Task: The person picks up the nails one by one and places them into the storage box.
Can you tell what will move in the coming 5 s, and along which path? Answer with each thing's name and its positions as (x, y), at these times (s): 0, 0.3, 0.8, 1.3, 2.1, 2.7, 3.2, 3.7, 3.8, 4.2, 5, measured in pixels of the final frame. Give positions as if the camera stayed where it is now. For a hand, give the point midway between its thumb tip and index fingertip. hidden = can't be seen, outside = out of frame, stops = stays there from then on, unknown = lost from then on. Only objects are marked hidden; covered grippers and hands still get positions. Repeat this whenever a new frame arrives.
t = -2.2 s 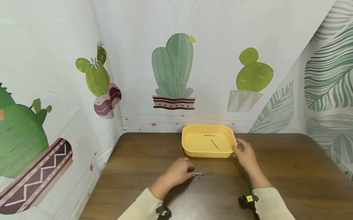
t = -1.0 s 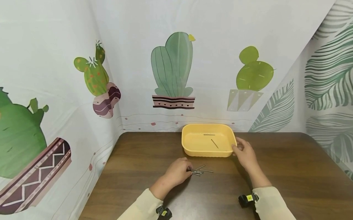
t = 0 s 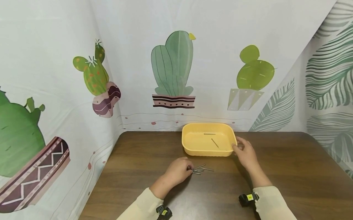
metal nail: (192, 170) (192, 169) (190, 165) (187, 158) (185, 145) (186, 135) (186, 132) (187, 131) (187, 131) (187, 130) hidden
left hand: (194, 171) (193, 171) (192, 166) (189, 160) (189, 146) (190, 136) (191, 133) (191, 132) (191, 132) (192, 130) (191, 127)

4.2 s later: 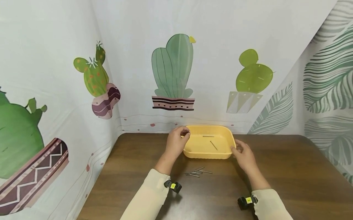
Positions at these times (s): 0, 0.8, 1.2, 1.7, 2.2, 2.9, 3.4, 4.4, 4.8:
metal nail: (186, 132) hidden hidden (186, 145) stops
left hand: (191, 132) (190, 129) (190, 133) (196, 148) (198, 165) (196, 173) stops

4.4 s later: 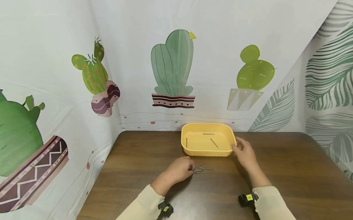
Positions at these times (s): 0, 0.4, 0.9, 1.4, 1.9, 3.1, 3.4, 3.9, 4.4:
metal nail: (195, 168) (195, 168) (194, 166) (191, 160) (187, 148) (188, 129) (188, 128) (189, 127) (188, 141)
left hand: (193, 172) (194, 171) (194, 169) (192, 162) (189, 150) (193, 129) (194, 129) (194, 128) (194, 123)

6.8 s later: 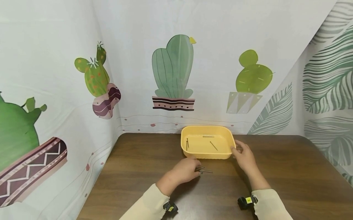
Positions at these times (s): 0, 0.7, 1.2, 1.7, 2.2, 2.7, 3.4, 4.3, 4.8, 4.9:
metal nail: hidden (200, 169) (199, 169) (199, 169) (198, 169) (198, 168) (197, 167) (195, 153) (194, 139) (194, 137)
metal nail: (206, 172) (206, 172) (206, 172) (206, 168) (206, 182) stops
left hand: (201, 173) (199, 172) (198, 172) (198, 172) (198, 171) (198, 171) (198, 169) (197, 156) (196, 142) (196, 140)

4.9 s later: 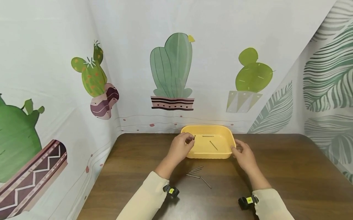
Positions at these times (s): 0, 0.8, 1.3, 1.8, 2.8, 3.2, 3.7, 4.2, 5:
metal nail: (194, 137) (192, 131) (193, 131) (194, 148) stops
left hand: (196, 141) (196, 134) (196, 132) (196, 126) (199, 137) (202, 149) (208, 170) (211, 181) (209, 185)

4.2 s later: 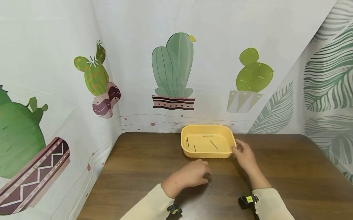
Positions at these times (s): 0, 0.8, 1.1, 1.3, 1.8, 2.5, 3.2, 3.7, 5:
metal nail: (208, 183) (208, 183) (208, 183) (209, 183) (211, 182) (213, 175) (212, 165) (208, 158) (196, 144)
left hand: (211, 180) (209, 184) (209, 184) (209, 184) (211, 184) (214, 177) (215, 167) (212, 160) (200, 147)

